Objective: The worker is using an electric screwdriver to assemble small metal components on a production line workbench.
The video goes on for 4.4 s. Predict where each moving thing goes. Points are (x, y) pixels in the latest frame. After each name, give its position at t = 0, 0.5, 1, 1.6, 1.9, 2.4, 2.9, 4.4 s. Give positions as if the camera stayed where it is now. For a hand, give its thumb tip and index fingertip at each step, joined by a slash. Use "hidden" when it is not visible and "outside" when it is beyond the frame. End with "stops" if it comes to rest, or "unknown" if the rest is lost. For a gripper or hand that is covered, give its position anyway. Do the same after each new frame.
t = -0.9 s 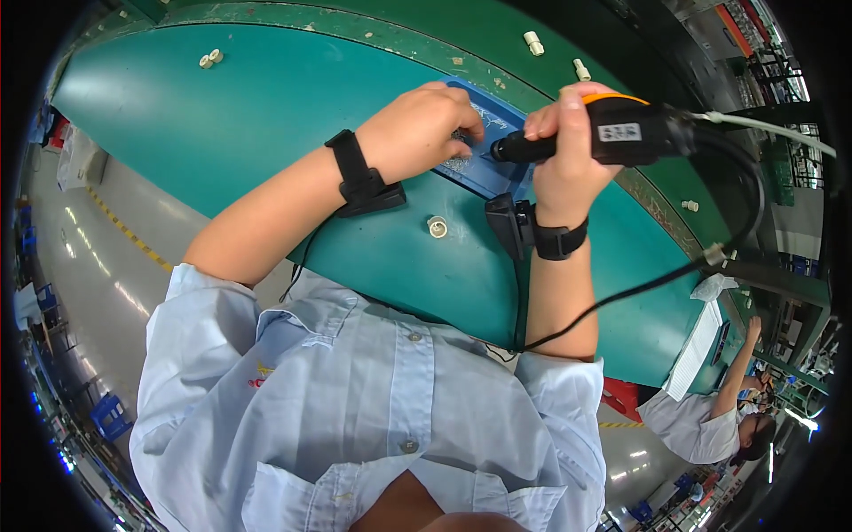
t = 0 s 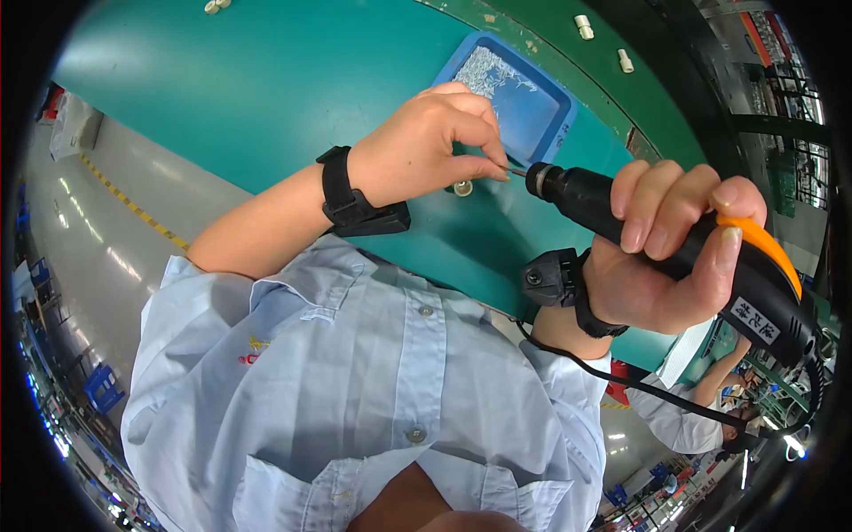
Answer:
black and orange electric screwdriver: (676, 243) (656, 256) (657, 215) (716, 167) (683, 160) (688, 289) (657, 301) (585, 234)
small white cylindrical socket: (462, 188) (480, 178) (492, 181) (486, 186) (480, 196) (480, 196) hidden (474, 198)
left hand: (488, 179)/(500, 165) (476, 198)/(484, 177) (486, 198)/(494, 177) (491, 208)/(490, 180) (498, 184)/(502, 151) (501, 184)/(502, 173) (488, 192)/(481, 185) (473, 211)/(480, 194)
right hand: (736, 253)/(725, 200) (684, 222)/(675, 171) (640, 164)/(633, 139) (752, 148)/(727, 106) (697, 127)/(679, 104) (756, 335)/(755, 280) (724, 336)/(719, 279) (575, 205)/(569, 184)

